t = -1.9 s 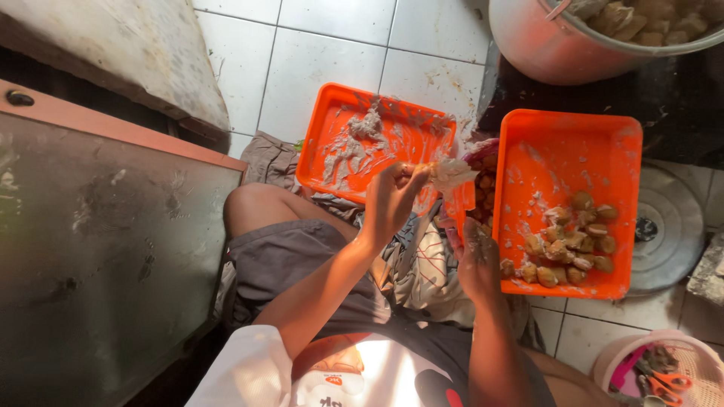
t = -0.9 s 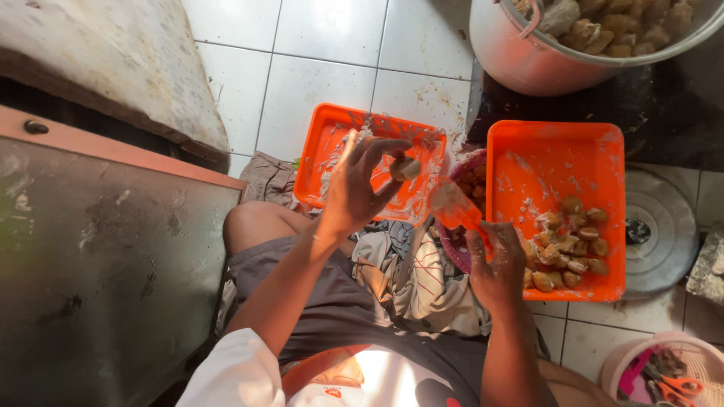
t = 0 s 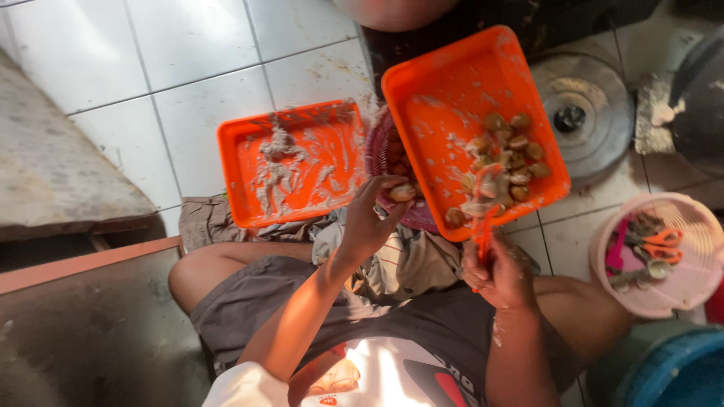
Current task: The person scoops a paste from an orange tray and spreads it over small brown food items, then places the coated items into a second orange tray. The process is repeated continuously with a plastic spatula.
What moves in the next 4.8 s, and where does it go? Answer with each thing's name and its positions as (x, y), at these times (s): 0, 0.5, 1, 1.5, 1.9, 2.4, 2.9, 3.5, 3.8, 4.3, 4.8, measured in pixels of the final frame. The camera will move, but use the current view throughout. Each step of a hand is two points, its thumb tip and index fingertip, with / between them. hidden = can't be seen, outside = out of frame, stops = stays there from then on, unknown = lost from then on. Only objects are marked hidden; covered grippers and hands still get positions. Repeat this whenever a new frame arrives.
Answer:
orange plastic spatula: (484, 215) (566, 233) (536, 221) (488, 188) (402, 179) (421, 182) (403, 191) (414, 205) (411, 208) (364, 225) (381, 235)
brown fried tofu piece: hidden hidden hidden (399, 178) (371, 230) (380, 230) (351, 199) (366, 213) (360, 205) (307, 201) (348, 213)
left hand: (410, 202)/(404, 181) (434, 136)/(429, 124) (422, 202)/(415, 190) (397, 189)/(403, 183) (359, 234)/(369, 209) (367, 228)/(375, 204) (344, 199)/(354, 200) (353, 229)/(361, 191) (362, 229)/(356, 193) (309, 206)/(298, 191) (358, 223)/(338, 198)
right hand: (499, 228)/(477, 260) (572, 246)/(542, 278) (540, 235)/(517, 268) (497, 207)/(476, 237) (383, 224)/(384, 213) (390, 230)/(396, 216) (405, 216)/(389, 223) (417, 222)/(419, 214) (418, 226)/(423, 213) (391, 244)/(395, 230) (400, 249)/(388, 257)

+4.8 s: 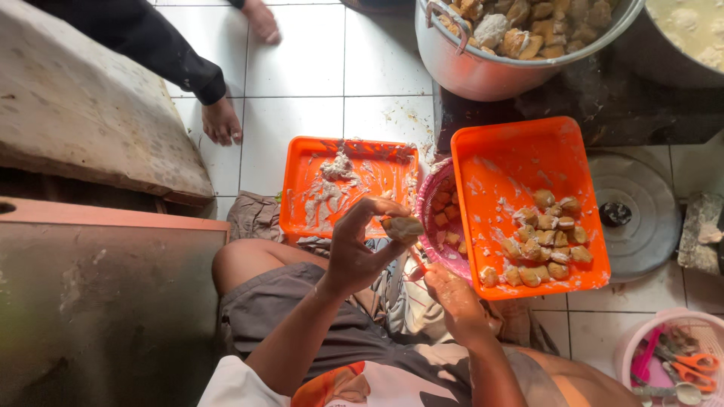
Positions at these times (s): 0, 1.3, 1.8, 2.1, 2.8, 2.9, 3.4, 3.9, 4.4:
orange plastic spatula: (416, 259) (562, 271) (580, 286) (575, 293) (558, 284) (559, 283) (551, 284) (470, 237) (351, 193)
left hand: (408, 238)/(396, 212) (362, 203)/(357, 196) (443, 238)/(441, 231) (449, 240)/(446, 232) (433, 217)/(435, 203) (434, 216)/(434, 206) (430, 198)/(426, 191) (395, 220)/(395, 208) (316, 251)/(331, 249)
right hand: (433, 275)/(418, 281) (564, 290)/(529, 291) (580, 307)/(546, 306) (576, 310)/(541, 307) (559, 303)/(529, 300) (558, 303)/(528, 300) (551, 304)/(522, 302) (468, 257)/(454, 251) (357, 203)/(355, 202)

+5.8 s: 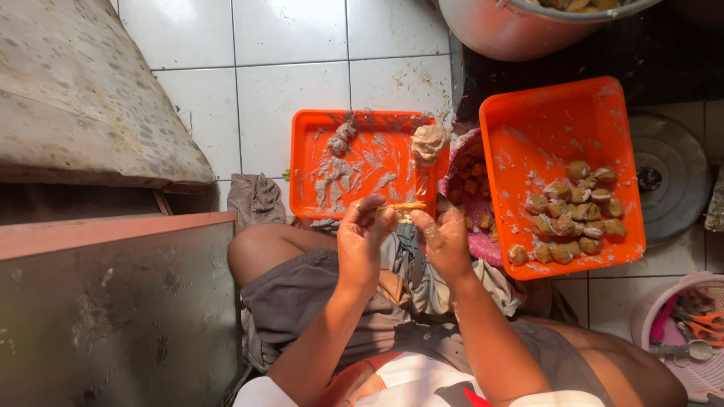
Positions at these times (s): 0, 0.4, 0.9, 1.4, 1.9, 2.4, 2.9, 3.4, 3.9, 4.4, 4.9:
orange plastic spatula: (428, 176) (440, 191) (437, 227) (447, 243) (494, 251) (619, 290) (626, 289) (603, 270) (573, 240) (604, 237) (606, 232)
brown fried tofu piece: (406, 209) (405, 225) (393, 218) (393, 215) (448, 200) hidden hidden hidden hidden hidden hidden
brown fried tofu piece: hidden hidden hidden hidden hidden hidden hidden hidden (520, 251) (543, 263) (544, 244)
left hand: (387, 209)/(383, 199) (398, 225)/(412, 223) (397, 226)/(404, 211) (402, 228)/(398, 207) (451, 213)/(450, 197) (573, 164)/(562, 153) (460, 205)/(459, 197) (479, 213)/(470, 206) (518, 255)/(521, 262) (540, 276)/(529, 252) (534, 248)/(537, 246)
right hand: (414, 211)/(410, 204) (430, 234)/(431, 227) (455, 249)/(451, 242) (460, 260)/(464, 248) (512, 277)/(490, 278) (628, 313)/(590, 306) (634, 310)/(593, 304) (601, 294)/(569, 294) (536, 280)/(537, 266) (563, 270)/(561, 265) (542, 265)/(554, 251)

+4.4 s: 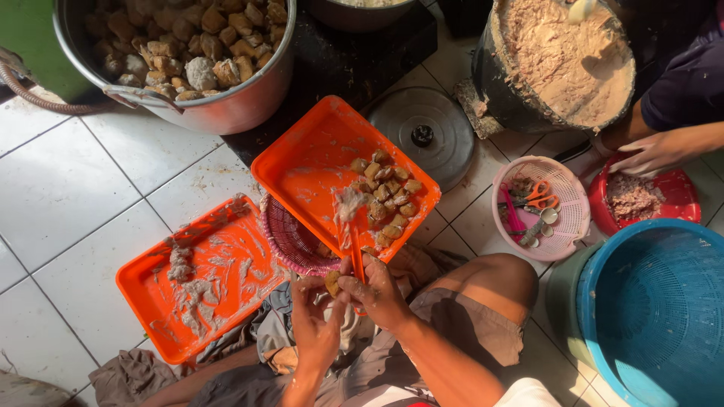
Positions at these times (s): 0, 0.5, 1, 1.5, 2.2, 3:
orange plastic spatula: (352, 235) (357, 228) (352, 239) (342, 237) (350, 259) (410, 229)
brown fried tofu piece: (334, 283) (328, 267) (332, 273) (315, 274) (323, 263) hidden
left hand: (341, 293)/(325, 281) (320, 277)/(327, 272) (324, 276)/(322, 265) (317, 274)/(323, 274) (319, 275)/(299, 236) (321, 203)/(291, 186)
right hand: (342, 280)/(346, 274) (336, 284)/(341, 265) (338, 277)/(339, 267) (334, 278)/(337, 269) (359, 268)/(354, 263) (415, 248)/(403, 251)

